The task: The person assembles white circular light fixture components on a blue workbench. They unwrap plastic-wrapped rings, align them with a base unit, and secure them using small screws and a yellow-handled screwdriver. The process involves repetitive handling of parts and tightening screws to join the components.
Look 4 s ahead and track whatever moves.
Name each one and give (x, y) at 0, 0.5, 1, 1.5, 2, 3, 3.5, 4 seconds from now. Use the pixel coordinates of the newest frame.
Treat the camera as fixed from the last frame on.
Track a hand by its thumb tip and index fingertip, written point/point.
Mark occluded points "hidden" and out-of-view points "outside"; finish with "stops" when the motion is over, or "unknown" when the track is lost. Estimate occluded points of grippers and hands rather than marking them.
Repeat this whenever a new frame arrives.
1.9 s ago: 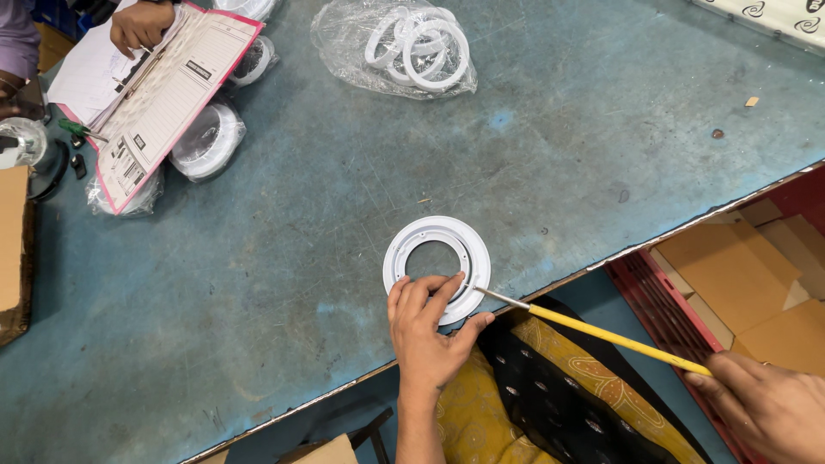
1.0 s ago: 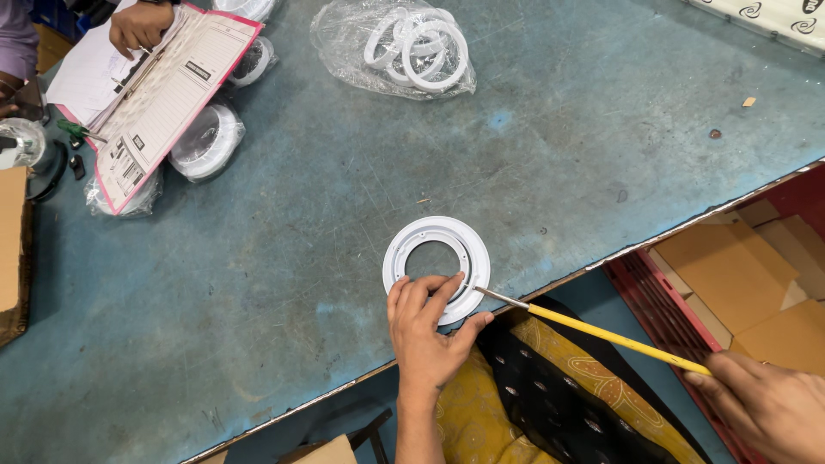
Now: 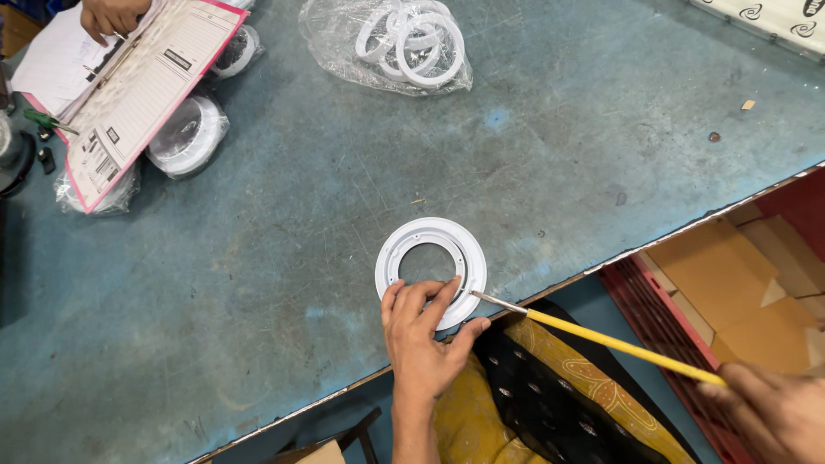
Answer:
yellow screwdriver with green handle: (624, 347) (629, 342) (634, 355) (636, 339) (617, 334) (684, 301) (636, 115) (572, 175)
white two-ring light fixture assembly: (431, 272) (429, 270) (431, 271) (428, 272) (421, 271) (443, 329) outside (499, 225)
left hand: (489, 323)/(457, 282) (489, 321)/(455, 280) (495, 323)/(461, 282) (490, 320)/(457, 281) (488, 320)/(451, 279) (456, 372)/(457, 338) outside (393, 256)/(381, 235)
right hand: (711, 392)/(722, 382) (728, 390)/(739, 389) (732, 393)/(791, 423) (730, 379)/(728, 360) (714, 358)/(758, 386) (709, 337)/(696, 272) (643, 166)/(667, 109) (562, 167)/(533, 197)

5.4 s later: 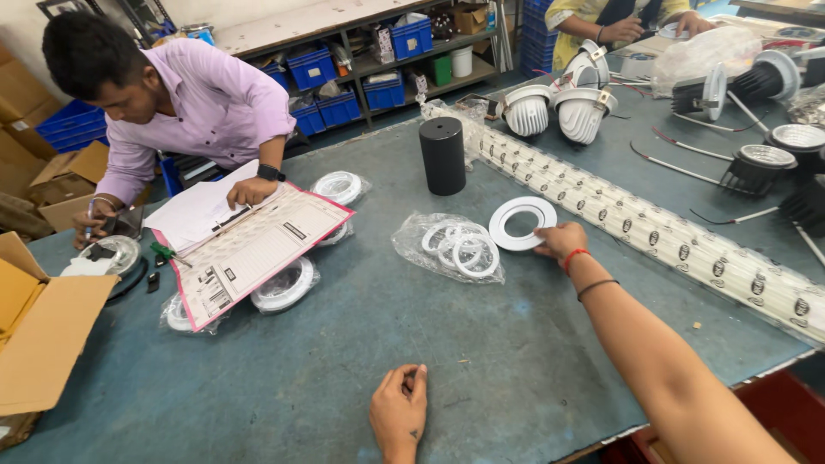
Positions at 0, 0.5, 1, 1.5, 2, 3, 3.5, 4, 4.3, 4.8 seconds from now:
white two-ring light fixture assembly: (523, 223) (503, 408) (514, 423) (521, 418) (518, 417) (543, 300) (543, 239) (555, 230) stops
clear plastic ring wrapper: (285, 285) (285, 285) (285, 285) (285, 285) (285, 285) (285, 285) (285, 285) (281, 286) (308, 308) (398, 410)
large white trim ring: (284, 284) (284, 284) (284, 284) (284, 284) (284, 284) (284, 284) (284, 284) (281, 286) (308, 309) (394, 410)
left hand: (423, 369)/(416, 372) (466, 388)/(462, 380) (482, 405)/(470, 389) (484, 409)/(472, 390) (476, 404)/(463, 403) (464, 417)/(445, 397) (467, 430)/(449, 409) (319, 303)/(282, 284) (354, 335)/(317, 324) (380, 434)/(345, 413)
right hand: (535, 229)/(541, 230) (535, 400)/(531, 389) (533, 407)/(530, 389) (537, 394)/(539, 381) (542, 414)/(535, 375) (555, 302)/(563, 295) (549, 251)/(555, 250) (508, 313)/(515, 302) (508, 313)/(513, 304) (441, 401)/(445, 371)

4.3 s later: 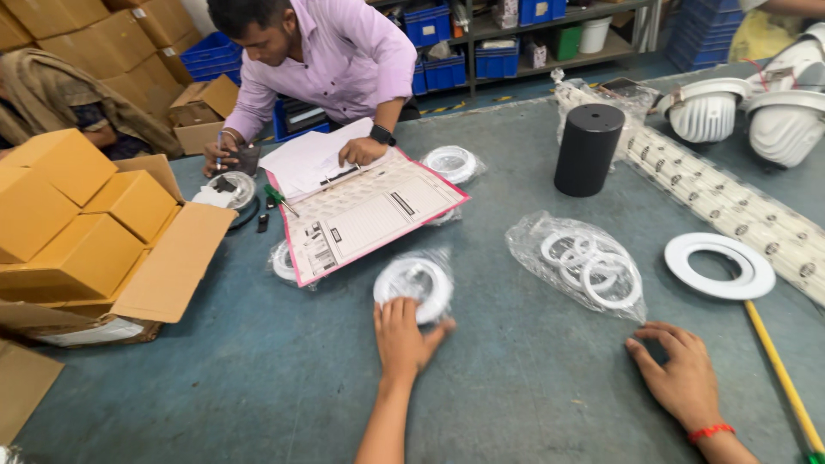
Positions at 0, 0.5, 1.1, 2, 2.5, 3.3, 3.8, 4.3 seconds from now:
clear plastic ring wrapper: (414, 286) (495, 423) outside outside (517, 458) outside outside (413, 422)
large white trim ring: (414, 287) (491, 421) outside outside (512, 453) outside outside (570, 382)
left hand: (453, 324)/(418, 302) (472, 440)/(437, 406) outside/(497, 438) (492, 436)/(490, 413) (484, 437)/(464, 404) (455, 423)/(463, 419) (425, 434)/(447, 441) (348, 396)/(348, 391)
right hand: (632, 346)/(641, 337) (540, 425)/(548, 393) outside/(558, 430) outside (552, 446)/(576, 443) outside/(551, 454) outside/(534, 432) (585, 409)/(578, 341)

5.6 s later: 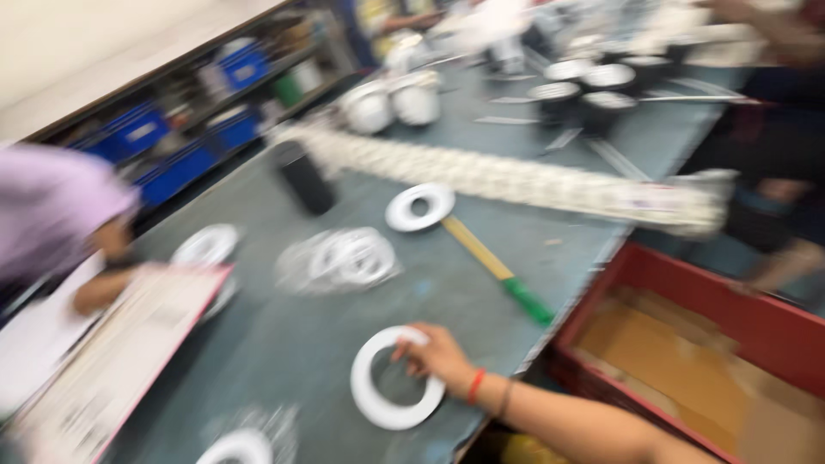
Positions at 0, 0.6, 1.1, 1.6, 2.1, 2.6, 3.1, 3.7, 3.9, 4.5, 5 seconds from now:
large white trim ring: (398, 376) (393, 370) (397, 392) (414, 402) (414, 402) (414, 402) (414, 402) (392, 407) (378, 400) (388, 418) (392, 416)
small thin white ring: hidden hidden hidden hidden hidden (333, 261) (468, 337) (457, 349) (455, 348) (453, 355) (472, 337)
right hand: (401, 340)/(397, 338) (410, 373)/(396, 361) (403, 382)/(403, 362) (376, 303)/(377, 267) (359, 229)/(341, 217) (333, 279)/(336, 271) (490, 317)/(479, 323) (474, 356)/(479, 324) (474, 355)/(478, 325) (467, 387)/(462, 371) (488, 359)/(487, 349)

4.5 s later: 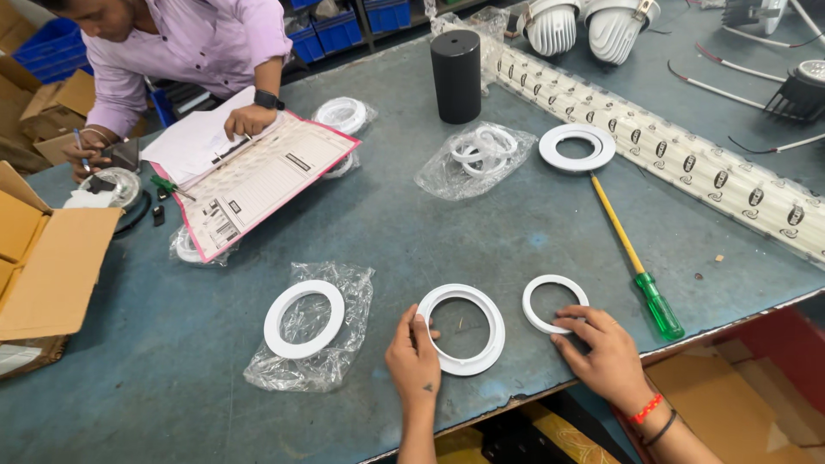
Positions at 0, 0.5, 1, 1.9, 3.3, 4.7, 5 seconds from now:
large white trim ring: (460, 329) (469, 328) (468, 328) hidden (473, 342) stops
small thin white ring: (556, 304) (581, 298) (574, 296) (422, 257) (407, 235) (436, 241) (435, 239)
crumpled clear plastic bag: hidden hidden hidden hidden (520, 236) (590, 171) (548, 161)
left hand: (419, 317)/(418, 306) (431, 323)/(421, 309) (441, 323)/(428, 311) (431, 253)/(408, 226) (426, 236)/(400, 214) (451, 258)/(433, 213) (451, 254)/(432, 210)
right hand: (556, 339)/(558, 322) (590, 326)/(591, 316) (580, 324)/(582, 314) (547, 70)/(571, 70) (552, 246)/(540, 238) (548, 169)/(563, 175) (575, 155)/(573, 156)

